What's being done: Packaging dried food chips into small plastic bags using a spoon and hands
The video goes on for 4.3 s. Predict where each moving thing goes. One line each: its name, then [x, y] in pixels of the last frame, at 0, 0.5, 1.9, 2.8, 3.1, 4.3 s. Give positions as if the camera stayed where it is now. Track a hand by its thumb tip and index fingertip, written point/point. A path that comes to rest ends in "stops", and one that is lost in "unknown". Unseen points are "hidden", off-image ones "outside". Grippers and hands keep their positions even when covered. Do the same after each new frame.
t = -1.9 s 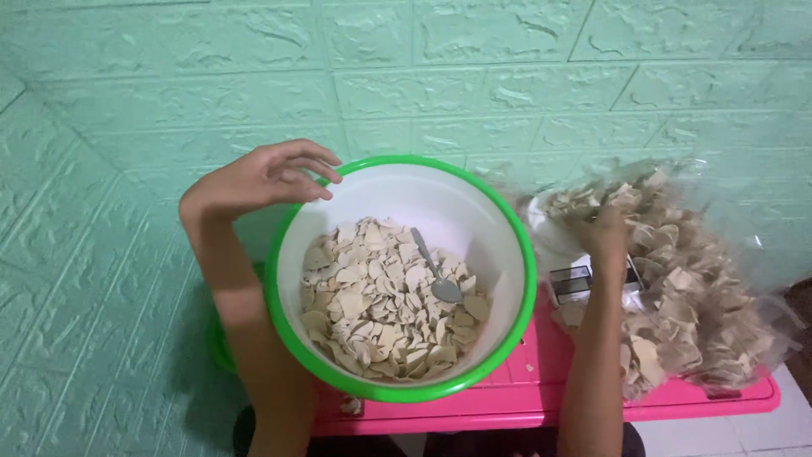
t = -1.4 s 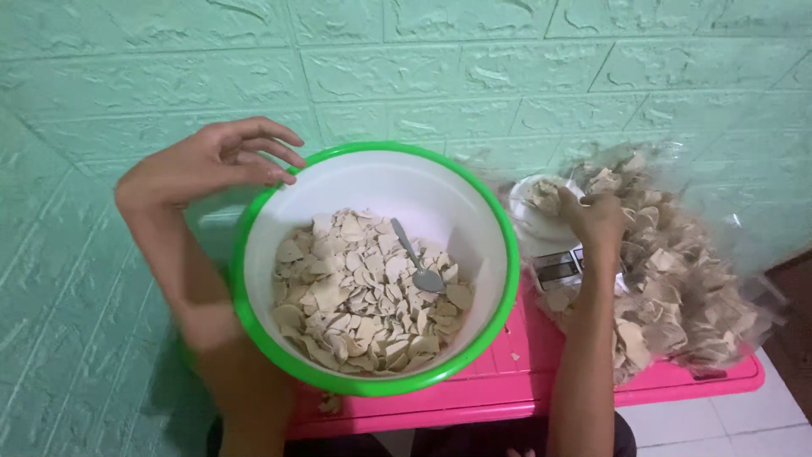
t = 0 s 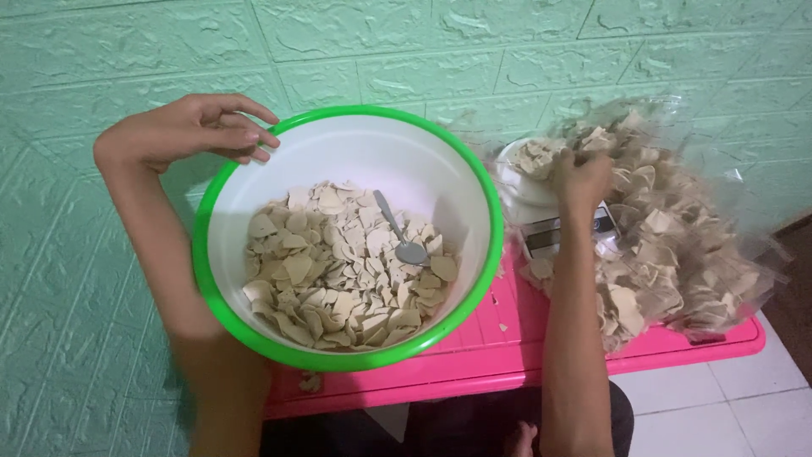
left hand: [259, 137]/[278, 128] [257, 137]/[277, 127] [251, 133]/[268, 123] [240, 130]/[261, 119] [239, 133]/[262, 119] [234, 266]/[234, 238]
right hand: [567, 150]/[571, 158] [581, 146]/[576, 146] [520, 273]/[515, 268] [528, 277]/[534, 266] [533, 275]/[538, 270] [526, 310]/[512, 311]

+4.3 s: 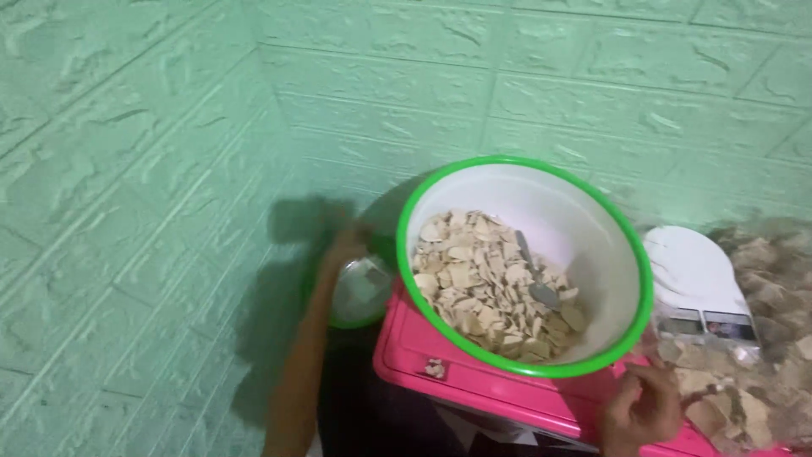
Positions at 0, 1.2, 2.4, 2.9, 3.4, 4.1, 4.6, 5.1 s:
small clear plastic bag: hidden [350, 252] [507, 197] [547, 213] [549, 207] [573, 185] [530, 199] [525, 218]
left hand: [370, 249]/[374, 226] [349, 217]/[343, 211] [459, 189]/[456, 167] [342, 268]/[337, 280] [330, 200]/[325, 196] [546, 166]/[547, 142] [504, 183]/[516, 172] [521, 208]/[521, 192]
right hand: [643, 377]/[630, 372] [683, 335]/[670, 352] [572, 199]/[570, 184] [581, 192]/[572, 187] [588, 190]/[576, 186] [617, 167]/[621, 152] [548, 193]/[549, 178] [529, 207]/[535, 208]

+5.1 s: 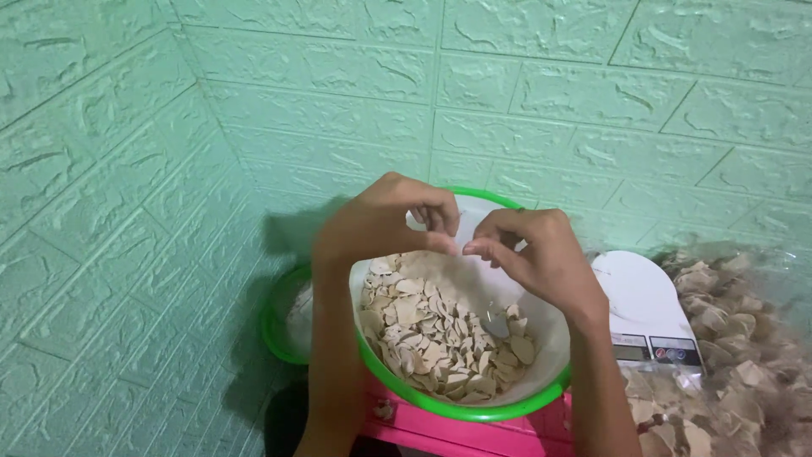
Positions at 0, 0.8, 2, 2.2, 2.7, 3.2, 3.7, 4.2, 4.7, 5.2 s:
small clear plastic bag: [462, 260] [473, 246] [472, 230] [475, 235] [479, 262] [454, 226] [444, 219] stops
metal spoon: [490, 312] [490, 312] [490, 312] [490, 312] [490, 312] [490, 312] [488, 274] [487, 244] [481, 270] [485, 249]
left hand: [456, 251]/[455, 235] [456, 225]/[456, 220] [458, 270]/[490, 202] [458, 233]/[490, 216] [467, 286]/[502, 249] [439, 257]/[452, 202] [433, 249]/[443, 214] [427, 251]/[441, 222] stops
right hand: [466, 248]/[473, 249] [469, 256]/[488, 252] [498, 214]/[475, 215] [475, 238]/[460, 229] [479, 288]/[434, 273] [500, 229]/[483, 228] [489, 289]/[496, 293] [489, 258]/[488, 242] [473, 283]/[478, 283] [486, 240]/[485, 232]

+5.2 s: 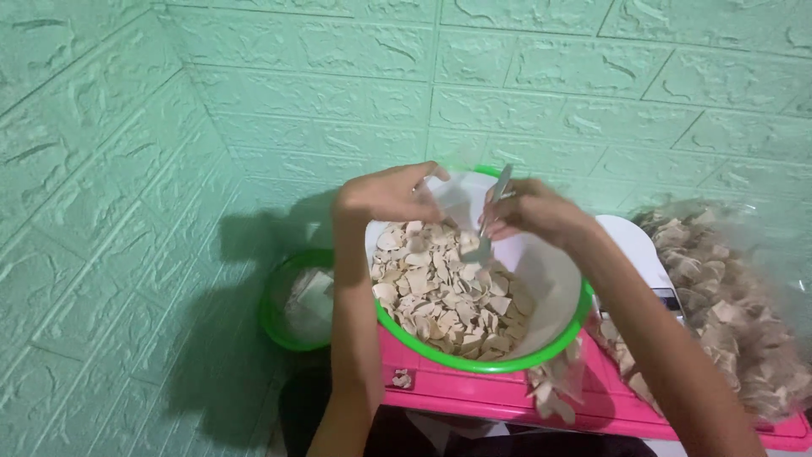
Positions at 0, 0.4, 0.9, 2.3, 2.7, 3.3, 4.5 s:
metal spoon: [490, 218] [531, 142] [570, 127] [520, 275] stops
clear plastic bag filled with chips: [556, 378] [556, 378] [556, 378] [554, 377] [557, 371] [564, 366] [559, 361]
left hand: [444, 225]/[447, 191] [460, 226]/[466, 194] [448, 214]/[462, 181] [449, 213]/[459, 190] [448, 211]/[456, 189] stops
right hand: [489, 210]/[485, 204] [525, 141]/[529, 140] [571, 114]/[583, 114] [536, 423]/[534, 410] [536, 416]/[536, 399] [552, 412]/[546, 395] [559, 387]/[567, 369]

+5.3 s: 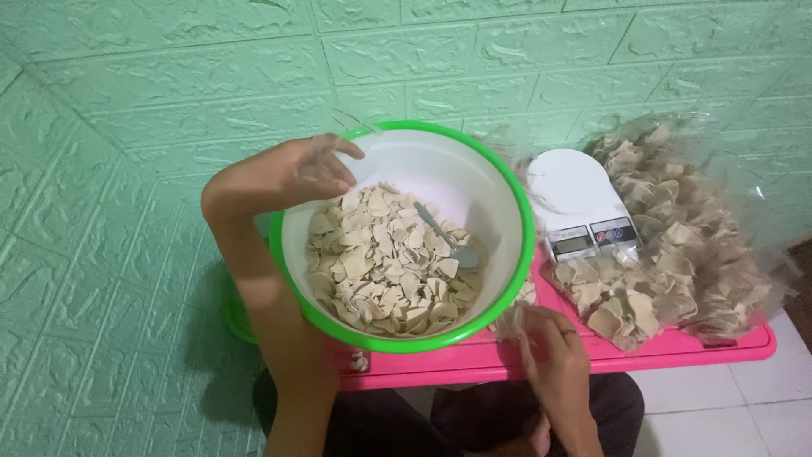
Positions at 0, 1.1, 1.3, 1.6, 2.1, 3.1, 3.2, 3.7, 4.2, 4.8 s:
small clear plastic bag: [340, 152] [339, 152] [338, 150] [340, 150] [339, 151] [337, 152] [335, 150] [312, 137] stops
metal spoon: [449, 240] [449, 240] [449, 240] [449, 240] [449, 240] [449, 240] [449, 240] [448, 234] [416, 186] [415, 212]
clear plastic bag filled with chips: [515, 312] [532, 298] [528, 297] [538, 271] [544, 247] hidden hidden hidden hidden hidden
left hand: [349, 189]/[360, 163] [342, 192]/[362, 160] [341, 190]/[361, 157] [341, 189]/[361, 159] [340, 194]/[362, 160] [341, 189]/[359, 158] [342, 188]/[356, 162] [329, 180]/[339, 136] stops
right hand: [520, 330]/[525, 320] [553, 255]/[555, 267] [513, 294]/[543, 271] [528, 281]/[542, 265] [533, 267]/[555, 253] [542, 265]/[569, 239] [562, 260]/[584, 233] [438, 208]/[447, 208] [426, 198]/[427, 192] [409, 221]/[406, 205]

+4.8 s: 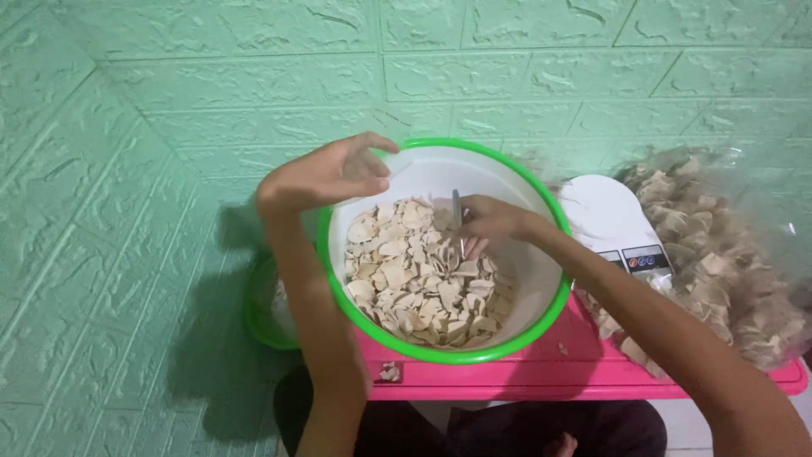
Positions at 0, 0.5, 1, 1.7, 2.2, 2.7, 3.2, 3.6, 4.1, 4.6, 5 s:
small clear plastic bag: [381, 150] [374, 153] [377, 152] [352, 131] [359, 121] [376, 136] [382, 170] [387, 162] [374, 146] stops
metal spoon: [457, 228] [463, 189] [451, 77] [470, 150] [444, 222] [448, 215] [465, 103] [421, 95] [485, 128] [473, 237] [473, 233]
left hand: [386, 189]/[398, 152] [384, 192]/[393, 152] [384, 200]/[404, 155] [369, 185]/[367, 126] [363, 134]/[367, 106] [377, 168]/[382, 135] [382, 201]/[396, 176] [385, 200]/[380, 174] [384, 180]/[394, 147] [383, 180]/[391, 153] [385, 179]/[395, 155]
right hand: [449, 237]/[443, 221] [462, 181]/[454, 172] [451, 66]/[455, 62] [467, 139]/[472, 134] [452, 237]/[447, 236] [450, 216]/[446, 221] [473, 89]/[473, 91] [427, 81]/[432, 77] [488, 119]/[490, 119] [478, 251]/[476, 248] [472, 240]/[467, 241]

